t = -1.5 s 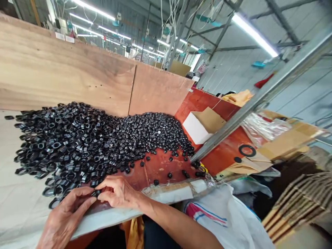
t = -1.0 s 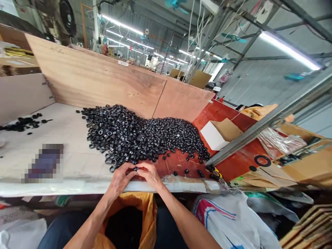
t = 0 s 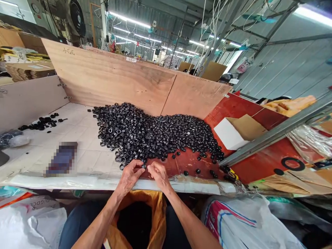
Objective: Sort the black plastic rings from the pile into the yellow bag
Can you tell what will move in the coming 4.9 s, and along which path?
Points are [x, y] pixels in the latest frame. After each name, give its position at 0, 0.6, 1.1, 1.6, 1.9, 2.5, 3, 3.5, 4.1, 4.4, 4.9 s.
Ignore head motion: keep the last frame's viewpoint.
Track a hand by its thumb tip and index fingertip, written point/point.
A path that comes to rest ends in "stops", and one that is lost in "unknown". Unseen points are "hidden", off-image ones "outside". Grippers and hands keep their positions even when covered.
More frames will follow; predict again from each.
black plastic ring: [144, 167] [145, 167] [143, 174] hidden hidden hidden hidden hidden hidden hidden hidden
left hand: [143, 169]/[143, 166] [144, 169]/[144, 167] [143, 177]/[145, 175] [135, 169]/[136, 163] [136, 169]/[138, 167] [136, 171]/[138, 167] [138, 172]/[139, 166] [137, 172]/[140, 167] [138, 172]/[140, 168] stops
right hand: [149, 165]/[149, 173] [146, 170]/[145, 168] [145, 171]/[146, 175] [144, 164]/[140, 160] [148, 164]/[146, 162] [163, 161]/[164, 157] [154, 165]/[153, 162] [143, 168]/[144, 166] [142, 169]/[142, 169] stops

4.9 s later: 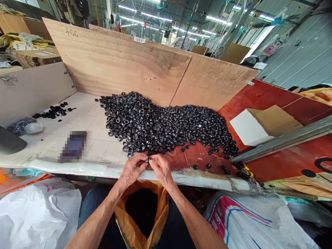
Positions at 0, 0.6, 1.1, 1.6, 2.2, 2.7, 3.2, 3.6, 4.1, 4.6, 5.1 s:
black plastic ring: [147, 160] [148, 160] [147, 161] [148, 161] [150, 177] hidden hidden hidden hidden hidden hidden
left hand: [145, 163]/[147, 161] [145, 163]/[146, 161] [145, 163]/[147, 161] [145, 164]/[147, 162] [146, 180]/[150, 178] [145, 170]/[147, 171] [147, 158]/[148, 156] [147, 162]/[147, 161] [148, 160]/[149, 153] [148, 159]/[148, 156] [150, 160]/[149, 159]
right hand: [151, 160]/[150, 162] [150, 163]/[149, 163] [150, 163]/[149, 162] [150, 163]/[149, 162] [150, 174]/[152, 178] [156, 164]/[157, 164] [155, 162]/[153, 158] [156, 156]/[154, 149] [155, 155]/[153, 154] [153, 160]/[151, 156] [151, 158]/[150, 153]

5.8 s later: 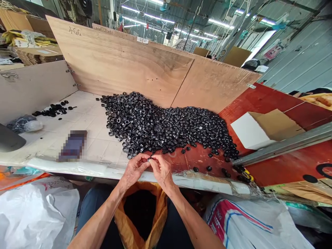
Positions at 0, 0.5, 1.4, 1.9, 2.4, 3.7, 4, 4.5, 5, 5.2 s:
black plastic ring: [149, 158] [148, 160] [149, 160] [150, 159] [150, 159] [153, 180] [152, 185] hidden hidden hidden
left hand: [150, 162]/[150, 160] [149, 162]/[149, 159] [150, 161]/[148, 160] [150, 162]/[150, 160] [150, 162]/[149, 160] [153, 183]/[155, 179] [151, 187]/[154, 184] [154, 157]/[154, 156] [150, 157]/[150, 153] [150, 158]/[153, 156]
right hand: [152, 160]/[150, 160] [152, 160]/[148, 158] [152, 161]/[148, 159] [151, 159]/[151, 162] [153, 160]/[151, 161] [154, 179]/[154, 181] [155, 181]/[155, 185] [162, 154]/[161, 151] [163, 157]/[161, 154] [162, 157]/[160, 154]

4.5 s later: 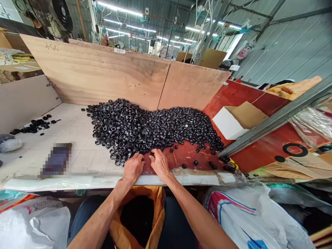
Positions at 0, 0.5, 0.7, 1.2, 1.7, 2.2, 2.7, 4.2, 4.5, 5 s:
black plastic ring: hidden [139, 160] [139, 160] [140, 159] [139, 159] [139, 160] [139, 161] [139, 169] hidden hidden
left hand: [142, 160]/[143, 160] [139, 161]/[139, 157] [139, 162]/[142, 160] [139, 162]/[139, 159] [140, 162]/[140, 160] [140, 162]/[140, 160] [140, 163]/[140, 160] [137, 171]/[139, 170] [132, 167]/[131, 166] [134, 164]/[134, 158]
right hand: [151, 157]/[150, 154] [152, 160]/[149, 157] [150, 160]/[149, 157] [142, 162]/[142, 159] [142, 160]/[141, 161] [142, 162]/[140, 160] [142, 162]/[141, 159] [140, 169]/[141, 171] [146, 159]/[143, 153] [142, 159]/[140, 156]

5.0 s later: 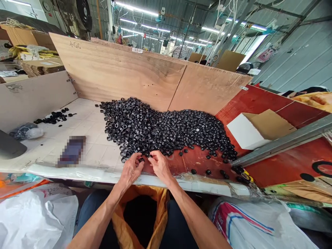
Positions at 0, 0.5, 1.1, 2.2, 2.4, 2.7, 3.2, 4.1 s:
left hand: [143, 162]/[143, 157] [143, 163]/[143, 160] [143, 163]/[143, 161] [143, 164]/[142, 160] [143, 164]/[143, 162] [143, 164]/[142, 161] [143, 165]/[144, 163] [144, 166]/[144, 164]
right hand: [150, 158]/[149, 156] [147, 165]/[144, 160] [145, 163]/[145, 159] [144, 162]/[142, 160] [145, 163]/[141, 162] [145, 162]/[143, 165] [147, 162]/[146, 170] [146, 165]/[145, 165]

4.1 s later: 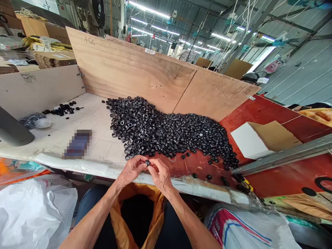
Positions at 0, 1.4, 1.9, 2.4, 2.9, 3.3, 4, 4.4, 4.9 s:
black plastic ring: [147, 163] [146, 194] hidden hidden hidden hidden hidden hidden hidden
black plastic ring: hidden hidden [136, 158] [143, 164] [146, 163] [147, 165] stops
black plastic cap: hidden [165, 168] [163, 168] [151, 162] [148, 163] [148, 164] stops
left hand: [148, 165]/[148, 163] [140, 200]/[148, 194] [135, 162]/[135, 160] [142, 166]/[146, 161] [146, 167]/[146, 161] [145, 168]/[148, 163] [145, 168]/[146, 164] [144, 168]/[145, 163] [144, 171]/[147, 166]
right hand: [150, 164]/[149, 164] [146, 191]/[148, 201] [160, 166]/[159, 166] [151, 164]/[150, 159] [150, 164]/[148, 162] [150, 165]/[150, 158] [151, 163]/[149, 169] [149, 167]/[149, 171] [148, 168]/[147, 168]

